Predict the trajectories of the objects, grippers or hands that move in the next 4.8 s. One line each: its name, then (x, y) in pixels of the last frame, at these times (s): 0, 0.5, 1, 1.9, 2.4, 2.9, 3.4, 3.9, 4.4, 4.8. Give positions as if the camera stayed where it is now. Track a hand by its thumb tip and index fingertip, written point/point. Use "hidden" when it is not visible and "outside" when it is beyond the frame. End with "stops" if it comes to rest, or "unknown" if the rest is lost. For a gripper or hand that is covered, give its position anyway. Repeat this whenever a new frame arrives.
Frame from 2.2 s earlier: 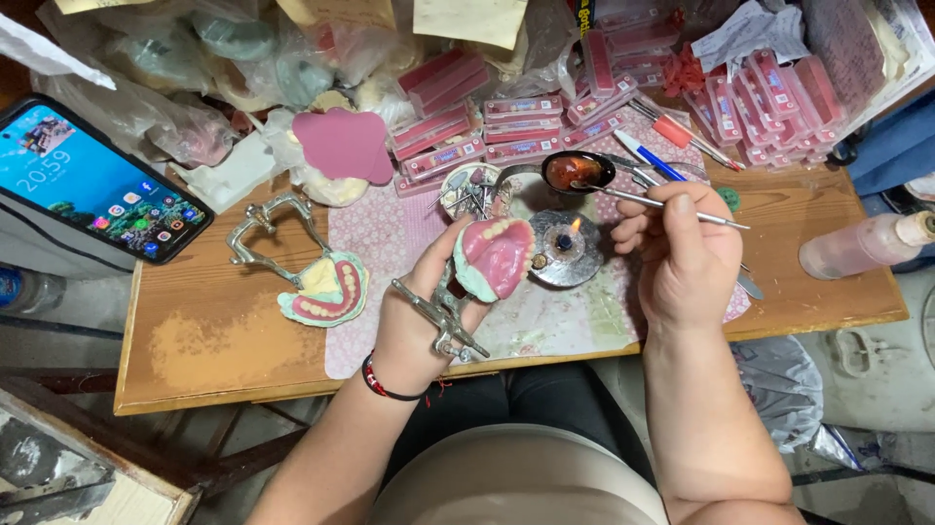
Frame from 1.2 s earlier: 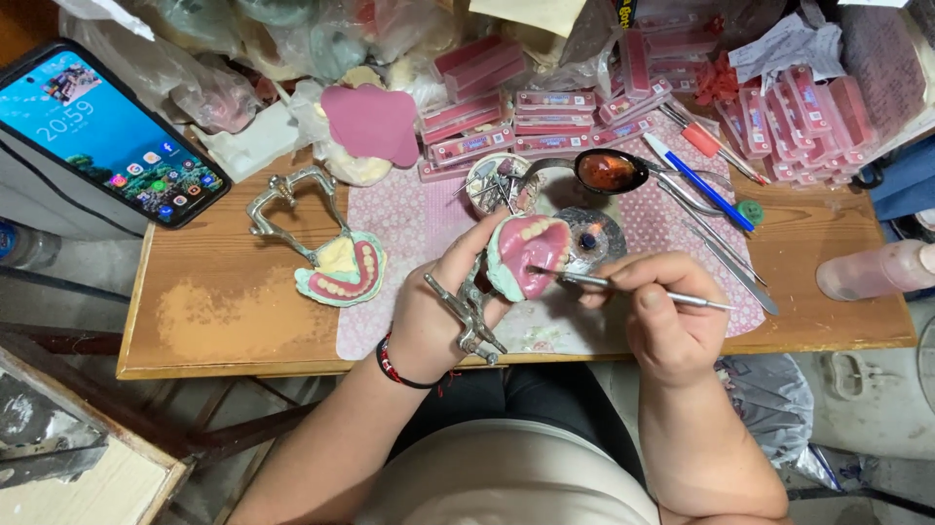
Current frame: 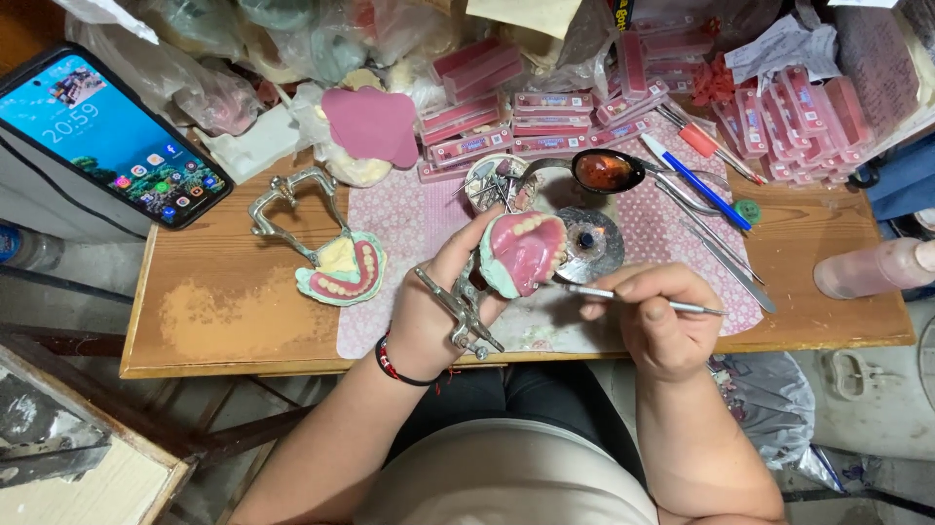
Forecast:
metal wax spatula: (634, 299) (642, 292) (678, 253) (681, 250) (680, 250) (681, 251) (685, 276) (667, 285) (668, 284) (670, 294)
left hand: (512, 286)/(500, 203) (511, 285)/(498, 205) (512, 284)/(489, 200) (520, 282)/(491, 203) (522, 284)/(494, 206) (522, 306)/(507, 229) (521, 303)/(518, 223) stops
right hand: (650, 304)/(620, 297) (658, 297)/(630, 288) (711, 247)/(674, 246) (699, 234)/(672, 241) (698, 233)/(671, 241) (701, 236)/(674, 241) (721, 270)/(683, 269) (694, 285)/(659, 282) (697, 290)/(663, 284) (694, 299)/(662, 294)

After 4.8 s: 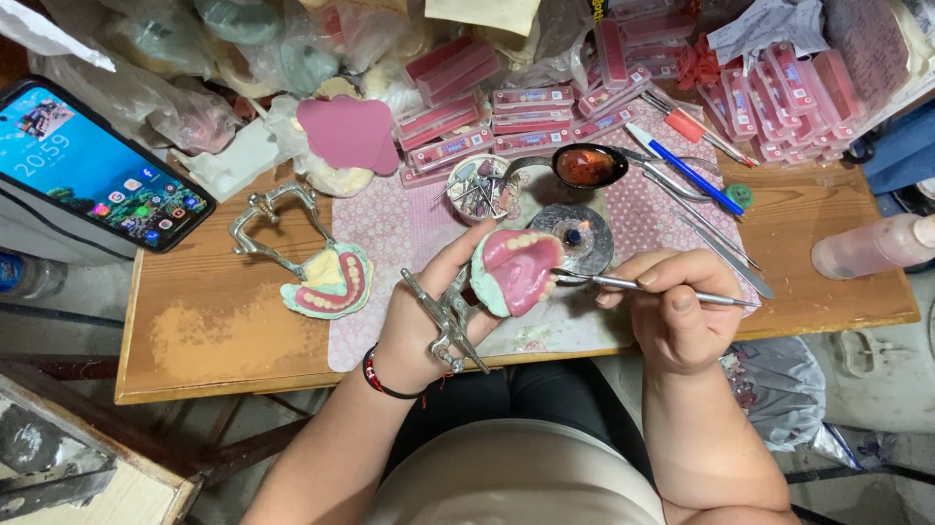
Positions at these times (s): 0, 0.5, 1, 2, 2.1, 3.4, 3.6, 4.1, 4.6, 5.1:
upper wax denture on green cast with metal articulator arm: (500, 279) (501, 279) (498, 277) (492, 264) (491, 264) (487, 267) (487, 267) (486, 266) stops
metal wax spatula: (656, 289) (667, 278) (694, 266) (667, 243) (667, 243) (626, 284) (630, 284) (636, 290) (614, 306) (612, 306)
left hand: (509, 305)/(492, 220) (511, 306)/(492, 221) (508, 305)/(490, 221) (503, 289)/(477, 210) (502, 289)/(476, 210) (496, 295)/(473, 216) (494, 297)/(476, 217) (496, 299)/(475, 217) stops
right hand: (679, 293)/(648, 289) (680, 282)/(660, 275) (709, 262)/(685, 258) (686, 228)/(657, 232) (690, 230)/(657, 233) (644, 289)/(621, 277) (649, 290)/(623, 278) (650, 299)/(627, 282) (624, 319)/(594, 302) (632, 319)/(603, 304)

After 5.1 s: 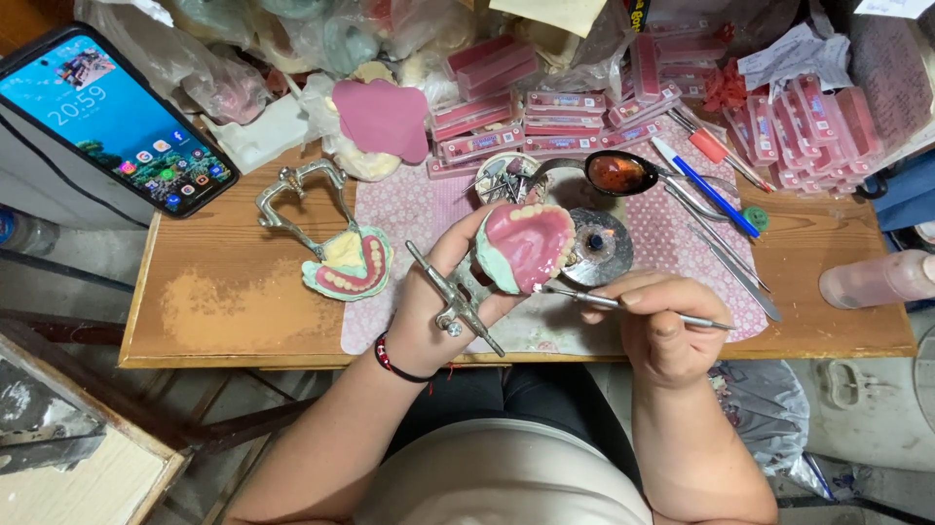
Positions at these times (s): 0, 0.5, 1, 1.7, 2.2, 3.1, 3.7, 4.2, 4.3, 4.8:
upper wax denture on green cast with metal articulator arm: (508, 255) (508, 254) (508, 256) (501, 247) (487, 232) (498, 236) (498, 237) (500, 237) (502, 240) (512, 248)
metal wax spatula: (637, 308) (632, 313) (623, 304) (640, 301) (675, 247) (685, 253) (688, 254) (689, 255) (690, 258) (631, 322)
left hand: (520, 289)/(501, 207) (520, 290)/(501, 207) (527, 290)/(505, 208) (518, 286)/(486, 192) (510, 275)/(485, 194) (515, 272)/(496, 206) (520, 272)/(499, 202) (523, 278)/(501, 195) stops
right hand: (657, 321)/(627, 305) (645, 330)/(617, 308) (640, 323)/(613, 300) (664, 312)/(627, 297) (698, 235)/(671, 238) (706, 239)/(676, 242) (722, 239)/(684, 244) (721, 241)/(683, 246) (724, 242)/(686, 247) (645, 338)/(607, 313)

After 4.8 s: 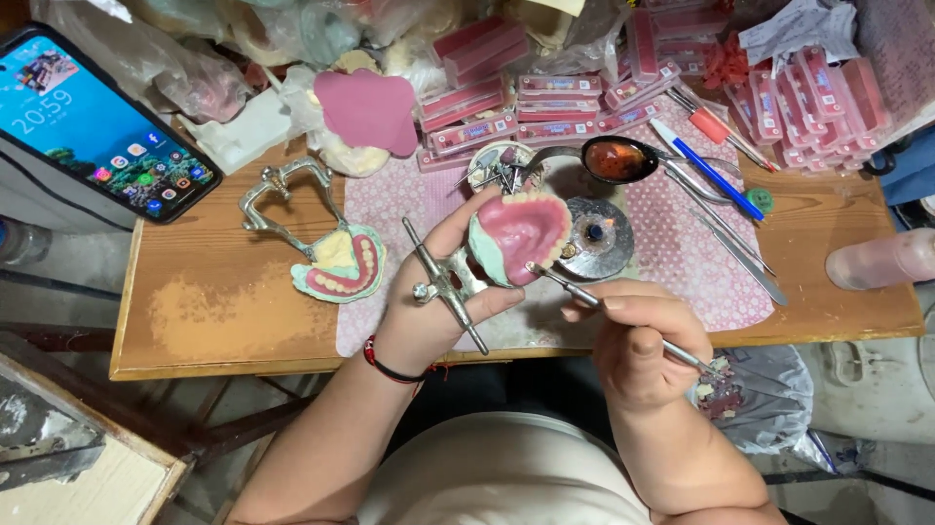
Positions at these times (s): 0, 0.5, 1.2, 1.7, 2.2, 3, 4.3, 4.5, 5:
metal wax spatula: (630, 321) (633, 324) (697, 289) (706, 197) (632, 280) (617, 278) (637, 272) (655, 265) (684, 236)
left hand: (529, 301)/(496, 196) (525, 299)/(493, 197) (514, 297)/(493, 195) (518, 297)/(523, 247) (516, 292)/(507, 236) (521, 293)/(508, 234) (514, 293)/(506, 238) (510, 295)/(508, 242) (500, 292)/(508, 249)
right hand: (645, 339)/(605, 311) (651, 339)/(613, 313) (723, 291)/(692, 277) (720, 181)/(700, 187) (664, 280)/(629, 273) (649, 274)/(618, 269) (671, 264)/(643, 262) (691, 255)/(659, 254) (723, 224)/(684, 225)

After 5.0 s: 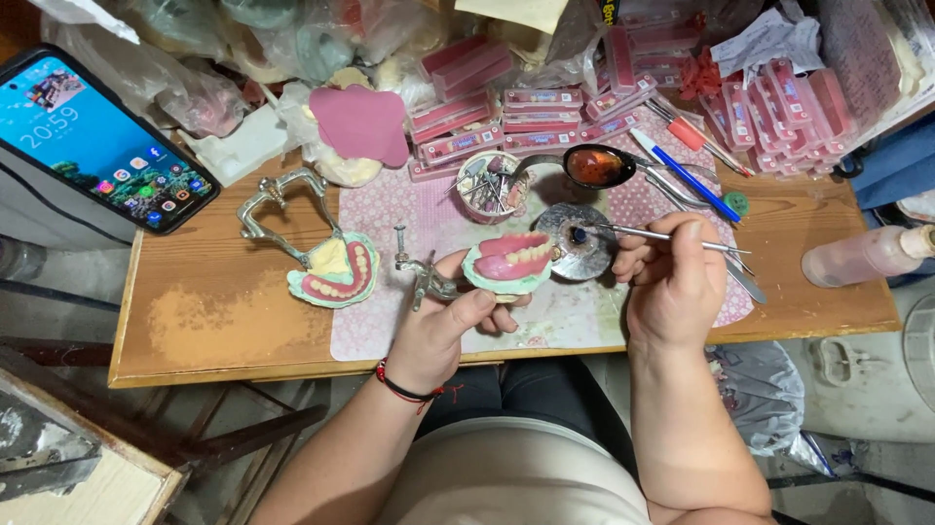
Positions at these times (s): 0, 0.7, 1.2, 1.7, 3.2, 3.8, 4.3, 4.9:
upper wax denture on green cast with metal articulator arm: (492, 267) (496, 266) (500, 269) (502, 270) (519, 280) (522, 283) (515, 280) (506, 275)
metal wax spatula: (665, 238) (666, 239) (635, 283) (626, 301) (625, 329) (634, 328) stops
left hand: (490, 294)/(498, 253) (516, 301)/(503, 246) (519, 304)/(495, 232) (526, 312)/(495, 233) (543, 323)/(505, 230) stops
right hand: (700, 225)/(664, 228) (700, 226)/(663, 230) (674, 278)/(637, 277) (645, 306)/(608, 296) (622, 340)/(599, 322) (629, 337)/(603, 321) (652, 355)/(617, 332) (661, 353)/(621, 329)

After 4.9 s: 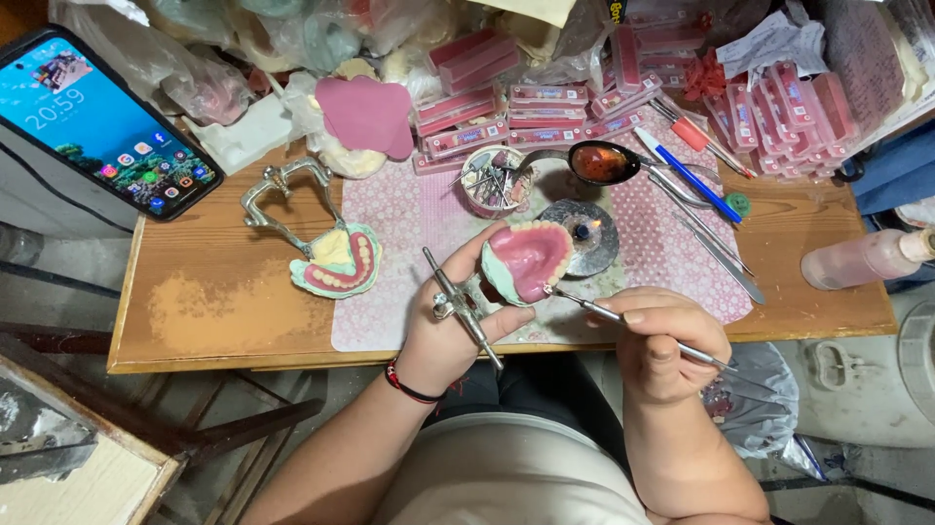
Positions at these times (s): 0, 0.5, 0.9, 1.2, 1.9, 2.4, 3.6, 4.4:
upper wax denture on green cast with metal articulator arm: (513, 270) (511, 268) (522, 273) (527, 275) (533, 252) (530, 258) (526, 258) (521, 253)
metal wax spatula: (641, 328) (689, 292) (672, 244) (674, 242) (687, 192) (634, 272) (627, 287) (687, 198)
left hand: (544, 315)/(509, 223) (539, 312)/(502, 223) (524, 308)/(488, 264) (518, 302)/(490, 257) (491, 236)/(503, 189) (490, 239)/(502, 200) (486, 238)/(496, 198) (479, 240)/(483, 197)
right hand: (666, 349)/(626, 326) (715, 288)/(672, 282) (699, 231)/(668, 233) (709, 232)/(673, 232) (709, 180)/(684, 179) (665, 266)/(633, 265) (634, 295)/(611, 287) (710, 192)/(688, 190)

